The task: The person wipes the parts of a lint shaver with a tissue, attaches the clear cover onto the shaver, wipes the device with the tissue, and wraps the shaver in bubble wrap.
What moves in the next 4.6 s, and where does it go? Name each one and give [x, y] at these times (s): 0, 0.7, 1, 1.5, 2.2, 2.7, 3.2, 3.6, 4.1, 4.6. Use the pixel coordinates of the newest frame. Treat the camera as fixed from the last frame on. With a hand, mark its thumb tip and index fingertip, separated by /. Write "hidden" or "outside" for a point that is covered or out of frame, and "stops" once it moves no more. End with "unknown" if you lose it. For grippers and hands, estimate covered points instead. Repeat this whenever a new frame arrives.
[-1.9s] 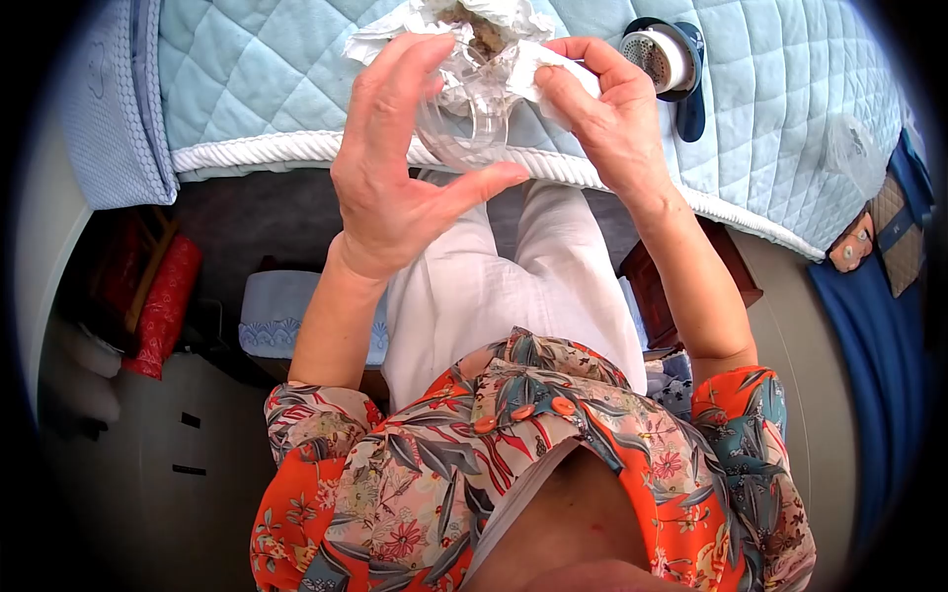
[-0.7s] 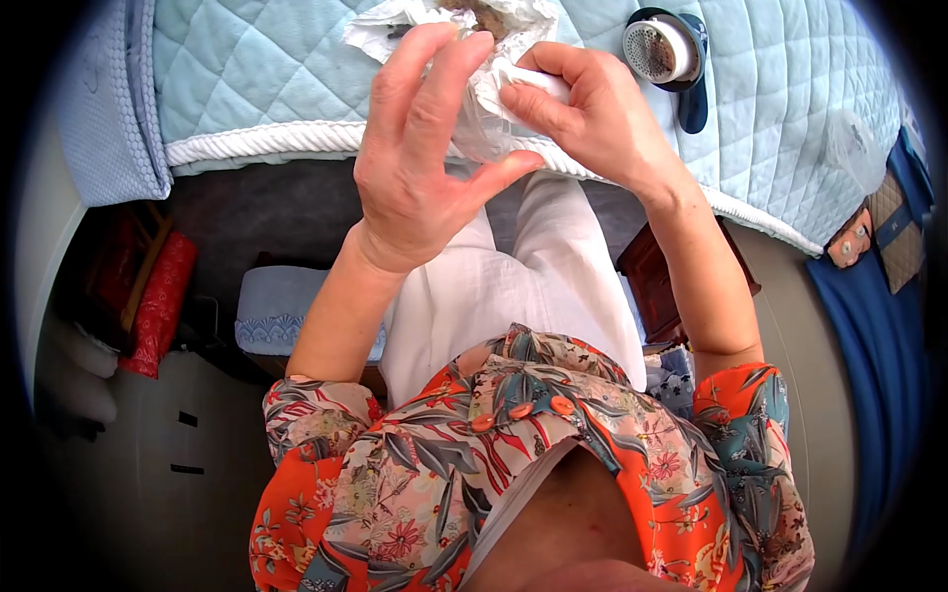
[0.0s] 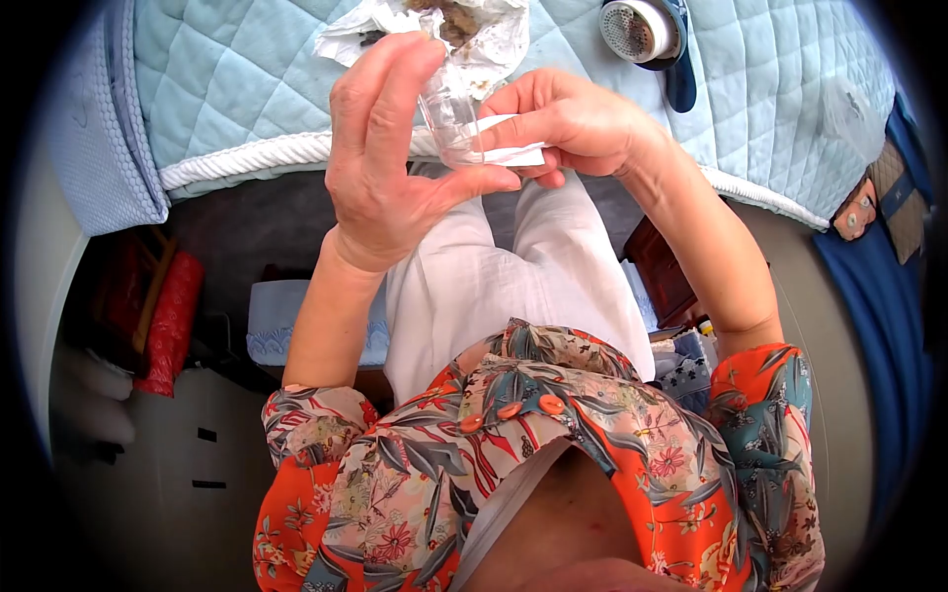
clear plastic ring cover: [449, 110] [406, 116] [416, 141] [427, 156] [426, 113] [459, 131] [434, 128] [412, 121] [441, 150] [435, 150]
small folded white tissue: [504, 142] [527, 89] [498, 51] [429, 85] [480, 122] [502, 157] [515, 138] [531, 73] [491, 69] [520, 52]
left hand: [512, 176]/[435, 46] [413, 161]/[390, 44] [289, 105]/[452, 76] [302, 105]/[485, 109] [469, 175]/[418, 46] [508, 217]/[447, 70] [498, 206]/[414, 67] [341, 133]/[402, 53] [336, 94]/[492, 95] [333, 95]/[476, 88]
right hand: [477, 141]/[489, 158] [512, 97]/[509, 82] [496, 66]/[488, 39] [466, 94]/[439, 81] [477, 136]/[481, 120] [478, 173]/[486, 175] [517, 136]/[501, 144] [514, 81]/[516, 56] [506, 85]/[484, 58] [521, 69]/[497, 50]

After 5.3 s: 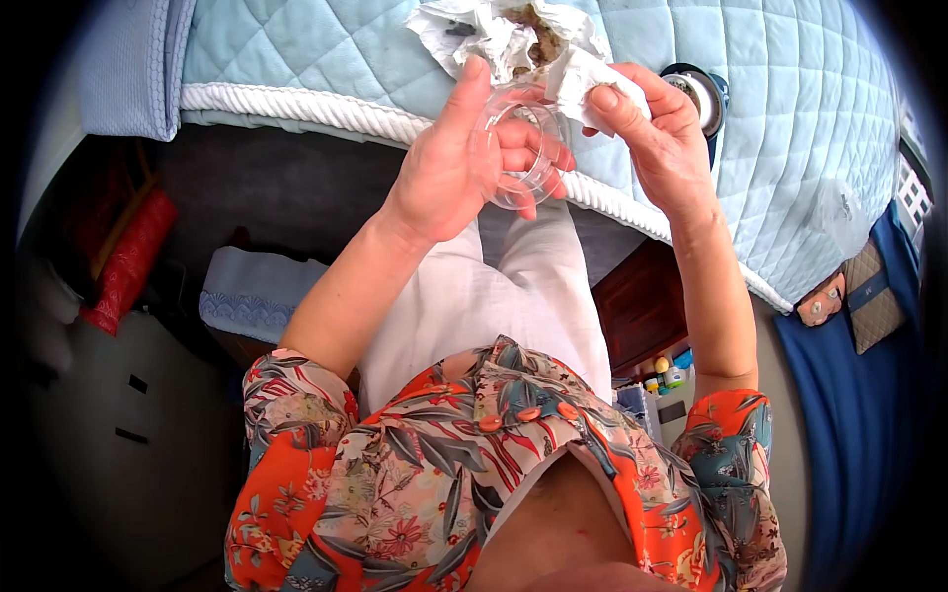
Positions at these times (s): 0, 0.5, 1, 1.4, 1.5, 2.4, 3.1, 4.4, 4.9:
clear plastic ring cover: [521, 148] [513, 135] [522, 105] [543, 134] [543, 136] [524, 123] [507, 159] [435, 86] [506, 105]
small folded white tissue: [592, 87] [569, 124] [551, 141] [552, 191] [557, 193] [595, 132] [561, 110] [597, 133] [593, 138]
left hand: [454, 60]/[561, 97] [455, 51]/[548, 84] [512, 126]/[528, 44] [564, 230]/[548, 76] [564, 234]/[554, 82] [538, 170]/[524, 73] [441, 74]/[545, 131] [354, 41]/[465, 38] [428, 42]/[539, 57]
right hand: [604, 93]/[579, 83] [568, 136]/[562, 119] [557, 140]/[545, 156] [568, 168]/[554, 201] [573, 170]/[560, 206] [623, 127]/[598, 137] [553, 124]/[561, 97] [603, 125]/[620, 112] [694, 158]/[706, 140]

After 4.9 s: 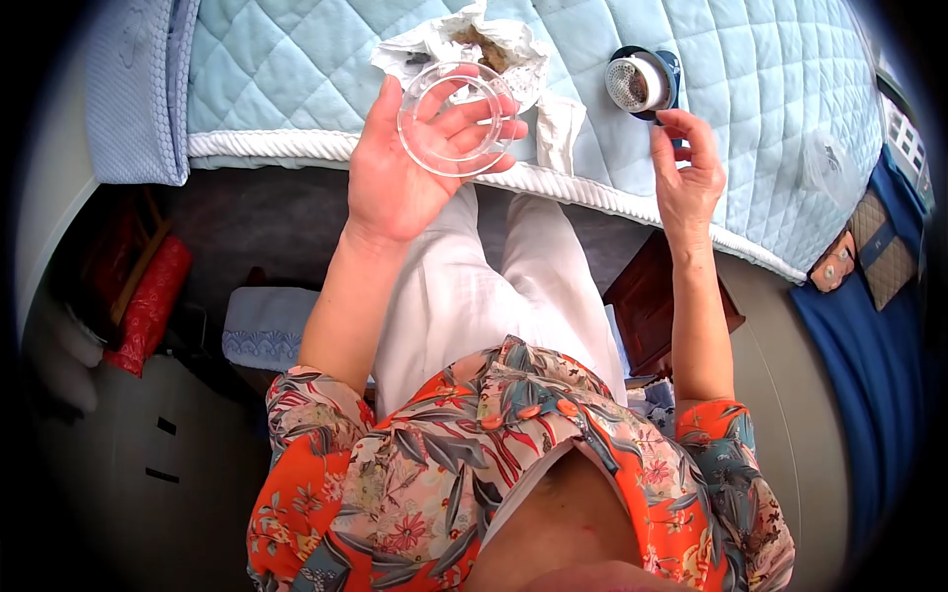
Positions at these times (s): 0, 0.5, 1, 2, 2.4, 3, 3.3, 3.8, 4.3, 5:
clear plastic ring cover: [456, 118] [502, 140] [586, 208] [740, 408] [739, 397] [711, 471] [708, 452] [739, 356] [779, 352] [767, 307]
dark blue lint shaver: [650, 89] [658, 90] [700, 167] [734, 234] [734, 241] [729, 282] [728, 282] [750, 260] [766, 240] [755, 223]
left hand: [381, 78]/[479, 72] [427, 88]/[539, 89] [564, 268]/[557, 64] [751, 556]/[787, 151] [706, 528]/[794, 165] outside/[769, 274] outside/[758, 255] [686, 501]/[757, 162] [716, 511]/[791, 121] [716, 482]/[769, 88]
right hand: [652, 135]/[659, 114] [658, 130]/[653, 119] [679, 217]/[686, 198] [705, 282]/[757, 257] [686, 306]/[712, 270] [686, 307]/[733, 285] [679, 309]/[722, 282] [684, 306]/[709, 267] [702, 289]/[717, 270] [695, 282]/[711, 241]

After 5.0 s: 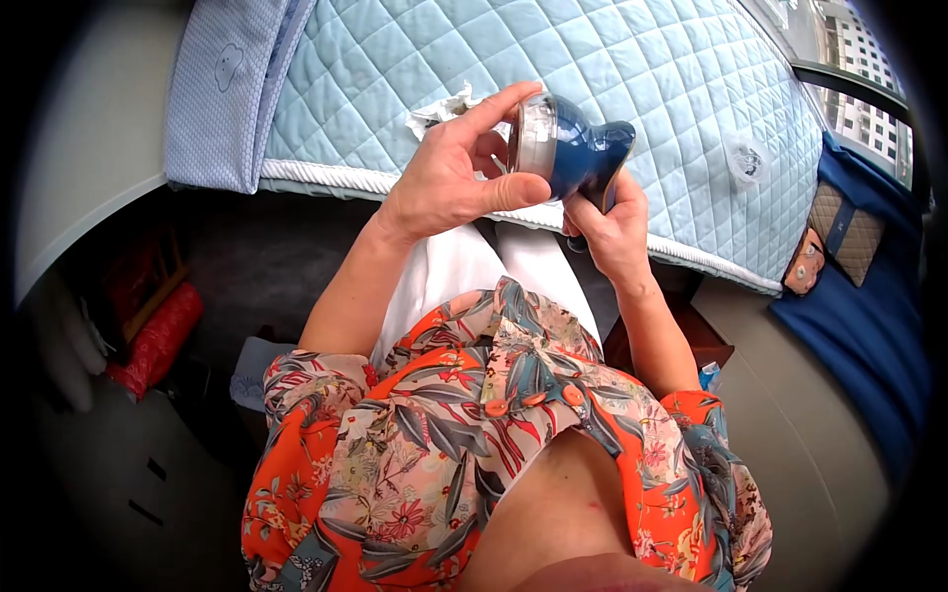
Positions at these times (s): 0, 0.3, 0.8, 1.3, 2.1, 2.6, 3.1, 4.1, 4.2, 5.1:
clear plastic ring cover: [533, 139] [531, 135] [532, 132] [544, 122] [532, 124] [523, 120] [526, 133] [528, 137] [528, 137] [536, 132]
dark blue lint shaver: [585, 154] [583, 151] [583, 150] [586, 134] [574, 137] [565, 135] [571, 146] [572, 151] [572, 150] [579, 145]
left hand: [546, 198]/[534, 93] [543, 182]/[531, 92] [539, 179]/[528, 98] [540, 175]/[527, 92] [538, 174]/[527, 84] [533, 159]/[525, 84] [528, 179]/[528, 84] stops
right hand: [566, 191]/[567, 169] [565, 188]/[564, 173] [561, 191]/[562, 176] [572, 178]/[574, 170] [560, 181]/[564, 174] [559, 168]/[555, 167] [611, 150]/[567, 177] [612, 155]/[569, 180] [612, 156]/[570, 180] [622, 154]/[572, 177]

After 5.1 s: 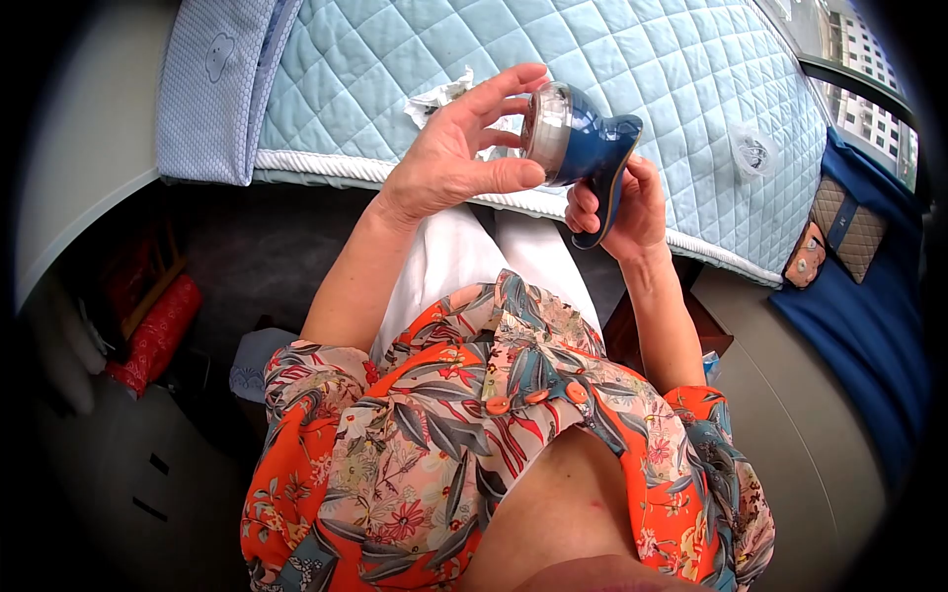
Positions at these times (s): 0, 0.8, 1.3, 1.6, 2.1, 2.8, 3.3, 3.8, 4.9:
clear plastic ring cover: [548, 130] [587, 112] [608, 120] [608, 131] stops
dark blue lint shaver: [597, 148] [615, 130] [619, 137] [616, 146] stops
small folded white tissue: [511, 163] [511, 163] [511, 163] [511, 163] [511, 163] [511, 163] [511, 163] [497, 154] [543, 168]
large crumpled tissue with lint: [441, 98] [441, 98] [441, 98] [441, 98] [446, 115] [441, 113] [456, 106] [408, 101] [410, 104]
left hand: [542, 182]/[540, 71] [448, 109]/[431, 66] [465, 180]/[455, 174] [474, 166]/[466, 168] [451, 148]/[457, 157] [447, 145]/[446, 146] [458, 123]/[453, 99] [402, 115]/[402, 98] [415, 113]/[397, 89]
right hand: [635, 149]/[582, 172] [634, 153]/[608, 153] [622, 148]/[620, 150] [641, 166]/[646, 162] [560, 138]/[560, 137] [486, 107]/[488, 116] [488, 118]/[494, 113] [492, 159]/[504, 140] [540, 156]/[532, 149]

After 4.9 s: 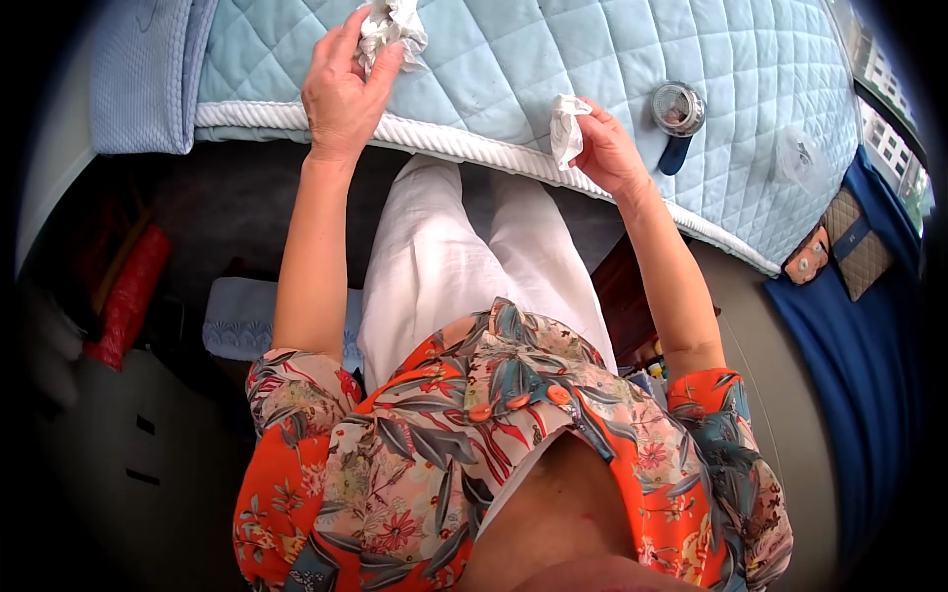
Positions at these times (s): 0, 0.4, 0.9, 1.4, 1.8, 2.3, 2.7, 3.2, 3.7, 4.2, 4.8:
clear plastic ring cover: [677, 110] [677, 110] [677, 110] [669, 88] [690, 70] [701, 23] hidden hidden hidden hidden hidden
dark blue lint shaver: [677, 129] [677, 129] [677, 129] [695, 105] [711, 95] [727, 45] [691, 9] [704, 17] [637, 84] [508, 37] [556, 71]
small folded white tissue: [566, 130] [548, 134] [480, 143] [434, 127] stops
left hand: [399, 45]/[374, 11] [507, 127]/[498, 93] [477, 137]/[480, 117] [434, 119]/[438, 101] stops
right hand: [569, 117]/[558, 106] [562, 122]/[539, 105] [673, 150]/[686, 141] [691, 118]/[680, 125] [720, 114]/[690, 119] [739, 55]/[717, 64] [703, 6]/[686, 30] [720, 17]/[700, 39] [656, 78]/[647, 111] [528, 42]/[558, 69] [580, 69]/[589, 110]

